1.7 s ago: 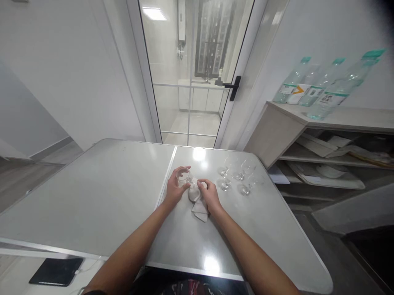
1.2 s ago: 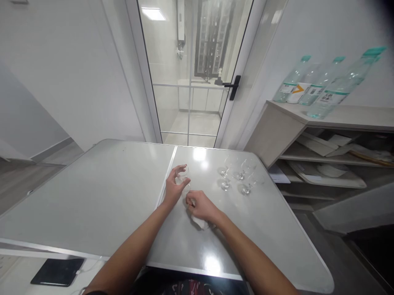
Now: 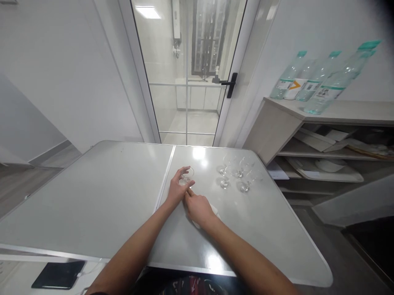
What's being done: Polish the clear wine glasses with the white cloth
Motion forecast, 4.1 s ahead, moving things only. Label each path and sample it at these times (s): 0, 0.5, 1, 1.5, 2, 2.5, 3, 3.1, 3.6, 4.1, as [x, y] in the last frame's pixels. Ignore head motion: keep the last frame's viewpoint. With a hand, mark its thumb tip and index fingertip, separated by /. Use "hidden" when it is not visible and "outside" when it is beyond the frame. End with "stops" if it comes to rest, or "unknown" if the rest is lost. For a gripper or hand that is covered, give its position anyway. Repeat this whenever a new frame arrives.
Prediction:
white cloth: [213, 211] [214, 211] [202, 216] [210, 203] [205, 210] [218, 213] stops
clear wine glass: [187, 179] [188, 177] [198, 171] [210, 166] stops
left hand: [193, 181]/[189, 168] [192, 179]/[188, 167] [188, 175]/[183, 165] [187, 174]/[188, 172] [195, 187]/[185, 198] [198, 204]/[183, 200] stops
right hand: [192, 207]/[184, 191] [193, 207]/[185, 187] [199, 199]/[195, 184] [208, 184]/[207, 176] [194, 190]/[196, 197] [199, 212]/[208, 210] stops

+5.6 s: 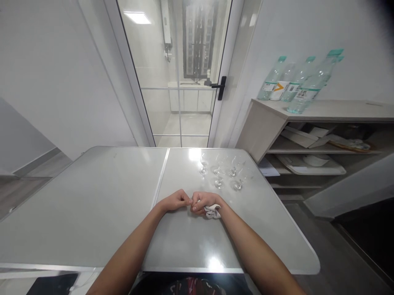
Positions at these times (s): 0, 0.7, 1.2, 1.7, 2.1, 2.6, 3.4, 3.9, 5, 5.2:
bunch of clear wine glasses: [229, 173] [229, 173] [229, 173] [226, 177] [227, 178] [227, 177] [224, 176] [221, 176] [162, 165] [142, 168]
left hand: [192, 203]/[179, 202] [212, 171]/[218, 166] [222, 165]/[233, 164] [215, 165]/[238, 167] [215, 168]/[243, 172] [220, 167]/[240, 173] [221, 169]/[232, 174] [216, 166]/[225, 172] [155, 159]/[160, 160] [137, 162]/[141, 162]

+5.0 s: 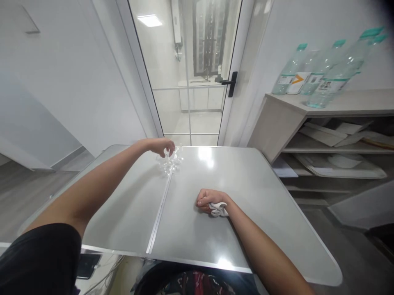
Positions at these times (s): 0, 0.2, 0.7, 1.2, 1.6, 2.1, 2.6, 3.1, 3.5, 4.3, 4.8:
white cloth: [219, 210] [218, 209] [218, 210] [218, 209] [218, 210] [217, 209] [219, 210] [218, 210] [218, 209] [218, 210] [210, 179]
bunch of clear wine glasses: [170, 161] [152, 164] [139, 165] [139, 166] [138, 167] [135, 165] stops
clear wine glass: hidden hidden hidden hidden hidden hidden hidden [139, 169] [140, 168] [176, 165] [187, 178]
left hand: [164, 157]/[169, 157] [148, 159]/[152, 159] [136, 162]/[139, 160] [135, 163]/[139, 161] [136, 164]/[139, 161] [135, 160]/[141, 156] [130, 160]/[121, 158] [144, 170]/[134, 172] [143, 169]/[133, 170] [175, 161]/[179, 161] [195, 179]/[191, 175]
right hand: [198, 206]/[208, 206] [199, 206]/[209, 206] [198, 206]/[208, 206] [198, 206]/[208, 206] [198, 206]/[208, 207] [198, 206]/[208, 206] [198, 206]/[208, 206] [198, 206]/[208, 206] [198, 206]/[208, 206] [198, 206]/[208, 207] [216, 173]/[221, 168]

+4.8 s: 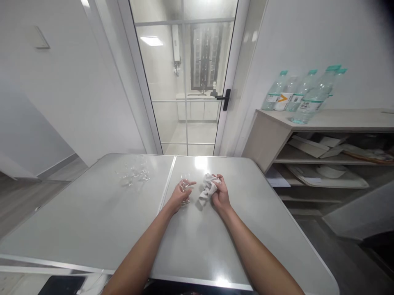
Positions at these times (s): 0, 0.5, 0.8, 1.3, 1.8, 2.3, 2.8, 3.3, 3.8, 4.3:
white cloth: [207, 189] [197, 197] [199, 193] [199, 193] [195, 198] [195, 198] [207, 190] [203, 183] stops
clear wine glass: [184, 188] [175, 184] [175, 183] [180, 186] [176, 182] [175, 182] [183, 183] [194, 189] [196, 190] [198, 187]
left hand: [193, 190]/[189, 185] [183, 182]/[178, 179] [181, 179]/[177, 178] [190, 186]/[184, 182] [186, 182]/[179, 181] [185, 180]/[178, 180] [188, 184]/[183, 181] [195, 195]/[192, 184] [197, 198]/[194, 186] [199, 196]/[195, 184]
right hand: [213, 183]/[217, 178] [199, 190]/[196, 185] [203, 187]/[202, 182] [203, 194]/[200, 178] [200, 189]/[198, 184] [200, 189]/[198, 186] [212, 179]/[212, 179] [201, 188]/[200, 185] [202, 187]/[200, 184] [206, 183]/[203, 181]

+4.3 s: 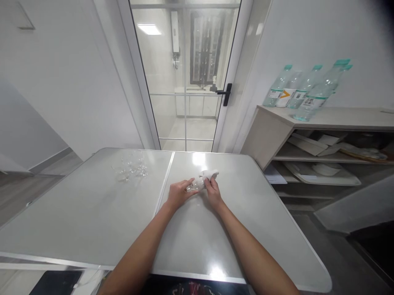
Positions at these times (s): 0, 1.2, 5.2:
left hand: [198, 192]/[194, 180] [191, 187]/[189, 186] [181, 180]/[178, 187]
right hand: [206, 179]/[202, 177] [212, 175]/[210, 175] [209, 180]/[206, 176]

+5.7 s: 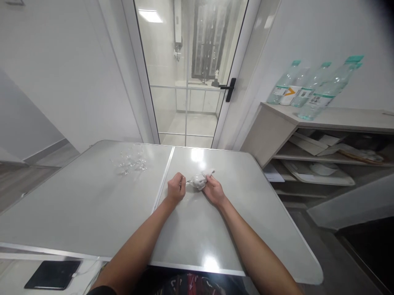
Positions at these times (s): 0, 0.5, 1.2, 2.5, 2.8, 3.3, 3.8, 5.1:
white cloth: [201, 181] [218, 169] [202, 190] [200, 213] [191, 207] [217, 178] [214, 173] [196, 188]
clear wine glass: [195, 182] [191, 177] [199, 186] [192, 195] [191, 190] [194, 179] [190, 164] [203, 178]
left hand: [185, 178]/[182, 184] [176, 172]/[175, 180] [194, 182]/[188, 186] [186, 178]/[184, 187] [187, 176]/[184, 184] [179, 171]/[178, 178] [180, 171]/[178, 176] [200, 182]/[198, 181]
right hand: [207, 175]/[203, 175] [216, 172]/[213, 174] [201, 196]/[200, 178] [198, 197]/[192, 201] [191, 202]/[189, 191] [215, 171]/[215, 172] [216, 175]/[219, 173] [199, 180]/[204, 173]

